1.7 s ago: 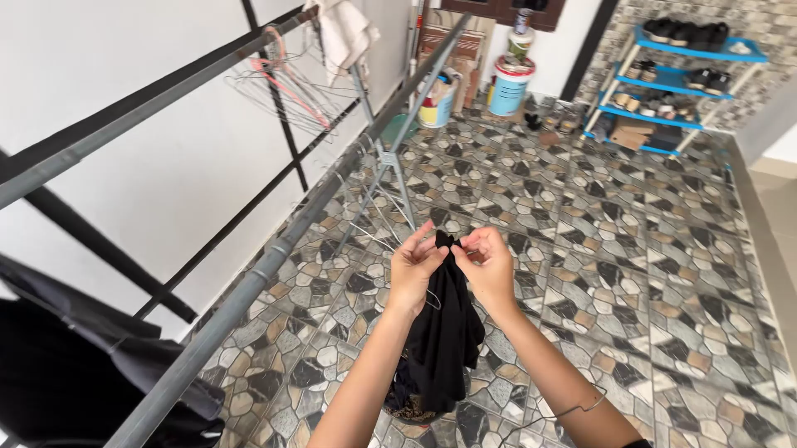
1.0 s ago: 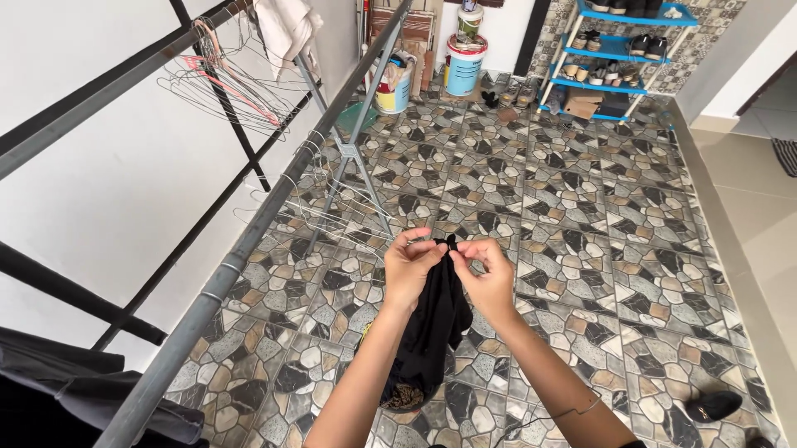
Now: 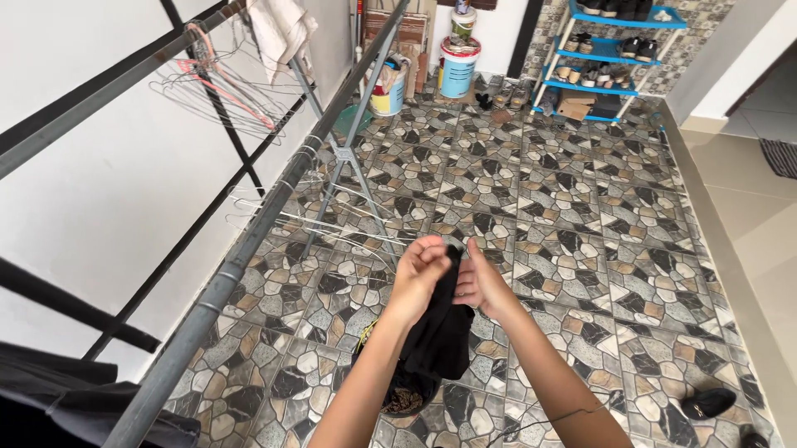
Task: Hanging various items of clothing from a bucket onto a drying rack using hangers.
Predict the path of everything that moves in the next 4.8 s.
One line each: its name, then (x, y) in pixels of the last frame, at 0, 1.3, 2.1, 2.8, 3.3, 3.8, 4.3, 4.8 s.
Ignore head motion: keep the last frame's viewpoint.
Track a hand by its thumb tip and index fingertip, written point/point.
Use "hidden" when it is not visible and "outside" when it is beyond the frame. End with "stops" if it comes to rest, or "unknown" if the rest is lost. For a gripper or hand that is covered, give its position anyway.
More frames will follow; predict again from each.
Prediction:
black shirt: (441, 326) (470, 325) (455, 339) (454, 336) (451, 344) (452, 344) (457, 367) (472, 394)
wire hanger: (538, 423) outside (551, 441) (550, 444) (546, 444) (544, 444) (557, 372) (503, 265)
left hand: (447, 262)/(440, 241) (458, 259)/(457, 265) (460, 275)/(456, 273) (461, 274)/(458, 272) (460, 275)/(459, 272) (460, 275)/(459, 261) (480, 292)/(475, 290) (510, 316)/(516, 322)
right hand: (471, 246)/(452, 270) (524, 264)/(521, 267) (478, 274)/(473, 269) (476, 275)/(471, 268) (469, 278)/(467, 271) (470, 273)/(471, 271) (479, 220)/(480, 219) (468, 212)/(468, 217)

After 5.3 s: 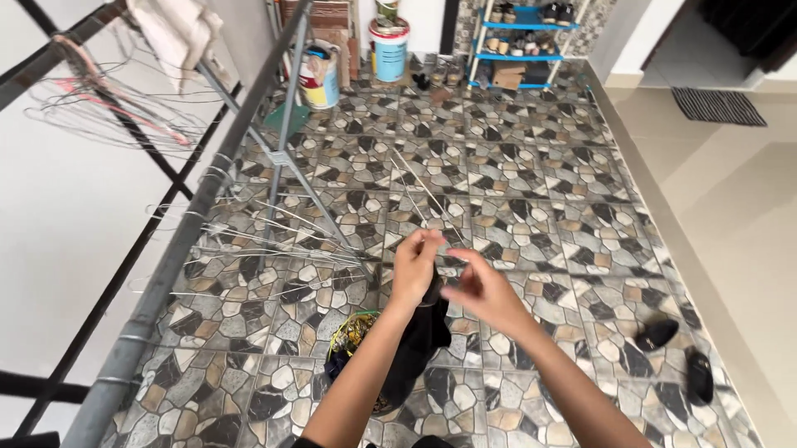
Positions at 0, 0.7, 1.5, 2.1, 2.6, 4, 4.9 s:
black shirt: (421, 339) (430, 319) (449, 311) (427, 312) (447, 298) (487, 346) (486, 318)
wire hanger: (430, 212) (476, 266) (540, 233) (469, 241) (501, 229) (514, 305) (493, 266)
left hand: (434, 230)/(440, 240) (439, 254)/(429, 247) (451, 236)/(454, 236) (431, 226)/(436, 215) (413, 222)/(411, 218) (408, 245)/(412, 231) (447, 246)/(430, 225)
right hand: (447, 298)/(447, 255) (455, 262)/(459, 256) (565, 199)/(547, 220) (524, 236)/(505, 250) (544, 204)/(527, 218) (534, 284)/(531, 290) (502, 232)/(502, 242)

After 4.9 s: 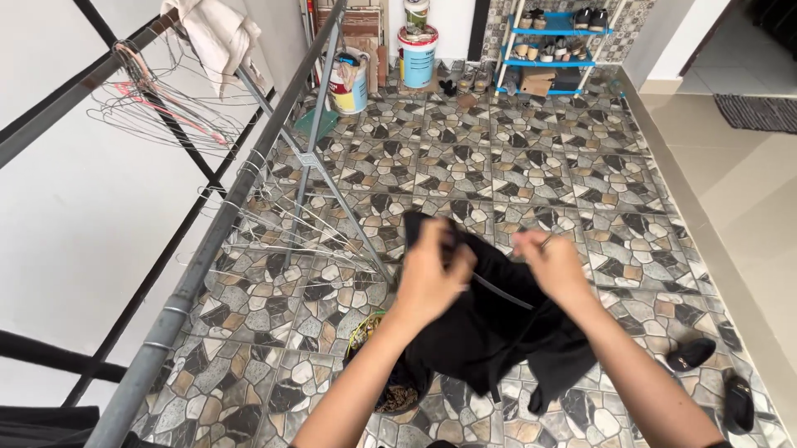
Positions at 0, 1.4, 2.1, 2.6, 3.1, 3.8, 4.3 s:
black shirt: (498, 324) (480, 273) (507, 332) (457, 314) (478, 317) (479, 309) (467, 324)
wire hanger: (508, 274) (500, 230) (489, 260) (473, 269) (472, 258) (486, 253) (480, 258)
left hand: (461, 249)/(446, 229) (488, 294)/(484, 286) (464, 264)/(458, 240) (416, 290)/(402, 284) (417, 270)/(415, 260) (463, 258)/(460, 244) (455, 261)/(445, 241)
right hand: (517, 240)/(518, 250) (511, 186)/(499, 203) (478, 270)/(473, 252) (490, 268)/(484, 260) (488, 253)/(484, 247) (479, 261)/(470, 247) (475, 267)/(463, 251)

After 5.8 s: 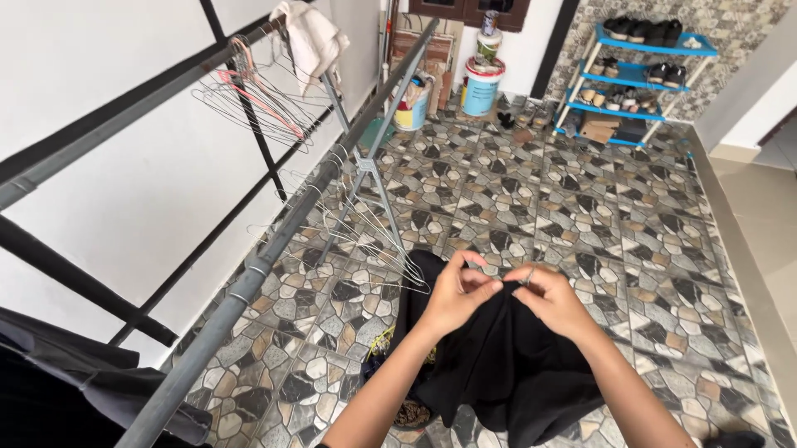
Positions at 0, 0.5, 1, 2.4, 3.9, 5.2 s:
black shirt: (498, 361) (505, 369) (513, 369) (366, 431) (136, 340) (136, 340)
wire hanger: (517, 284) (524, 278) (520, 280) (387, 394) outside hidden
wire hanger: hidden hidden hidden hidden (322, 259) (475, 349)
left hand: (497, 287)/(484, 265) (501, 279)/(479, 262) (495, 285)/(495, 279) (342, 405)/(329, 393) (127, 346)/(69, 338) (389, 362)/(375, 352)
right hand: (516, 292)/(509, 281) (515, 283)/(505, 278) (516, 279)/(509, 280) (443, 381)/(433, 378) (297, 271)/(301, 257) (464, 343)/(455, 337)

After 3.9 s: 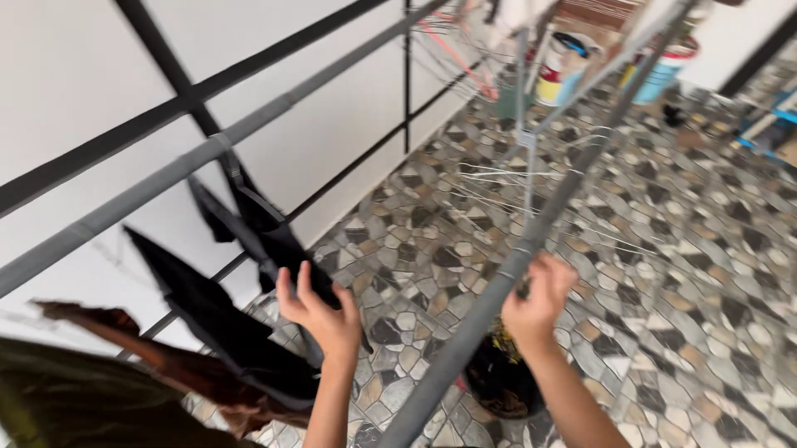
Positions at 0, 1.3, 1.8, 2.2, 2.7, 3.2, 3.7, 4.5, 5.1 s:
yellow cartoon print shirt: (499, 340) (499, 340) (527, 337) (559, 328) (673, 364) (692, 393) (658, 400) (584, 383) (629, 404)
wire hanger: (548, 268) (615, 392) (654, 379) (695, 364) (766, 340) (761, 319) (728, 358) (632, 389) (697, 402)
left hand: (334, 287)/(300, 268) (499, 360)/(486, 345) (519, 344)/(507, 349) (563, 318)/(571, 323) (572, 325)/(570, 334) (680, 414)/(634, 352) (652, 412)/(627, 377) (614, 392)/(622, 361) (599, 365)/(593, 346)
right hand: (511, 270)/(524, 258) (601, 380)/(592, 370) (584, 376)/(578, 369) (582, 362)/(581, 346) (759, 353)/(758, 339) (733, 367)/(741, 360) (710, 376)/(712, 362) (620, 399)/(619, 378) (721, 408)/(719, 403)

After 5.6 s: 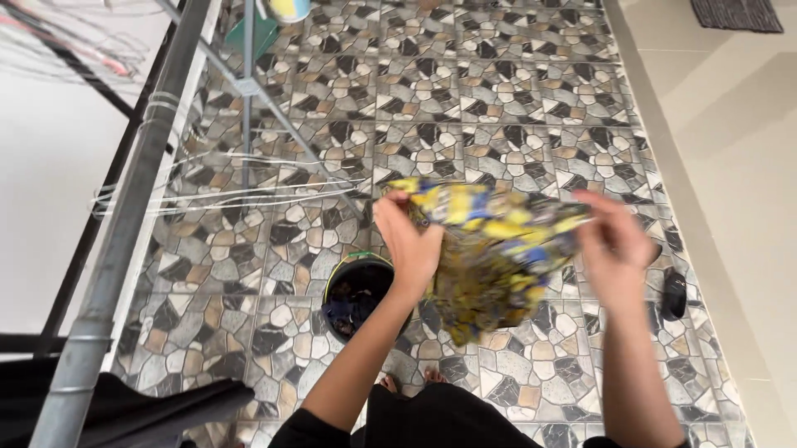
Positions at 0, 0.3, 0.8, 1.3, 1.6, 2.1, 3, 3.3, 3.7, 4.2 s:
yellow cartoon print shirt: (488, 255) (547, 235) (496, 263) (434, 261) (447, 194) (496, 215) (451, 226) (470, 202) (512, 187) (480, 182)
wire hanger: (592, 218) (682, 151) (682, 201) (516, 238) (557, 219) (648, 179) (521, 158) (538, 140) (520, 64) (523, 85)
left hand: (446, 209)/(404, 194) (483, 189)/(473, 195) (495, 174)/(495, 181) (507, 224)/(505, 208) (491, 272)/(477, 232) (386, 140)/(379, 122) (521, 152)/(513, 147) (478, 138)/(465, 136) (472, 113)/(470, 108) (465, 107)/(454, 104)
right hand: (585, 222)/(582, 201) (674, 151)/(686, 134) (645, 200)/(651, 182) (518, 249)/(503, 247) (502, 225)/(503, 215) (622, 183)/(619, 180) (519, 204)/(512, 199) (596, 162)/(589, 159) (482, 221)/(482, 216) (527, 193)/(531, 191)

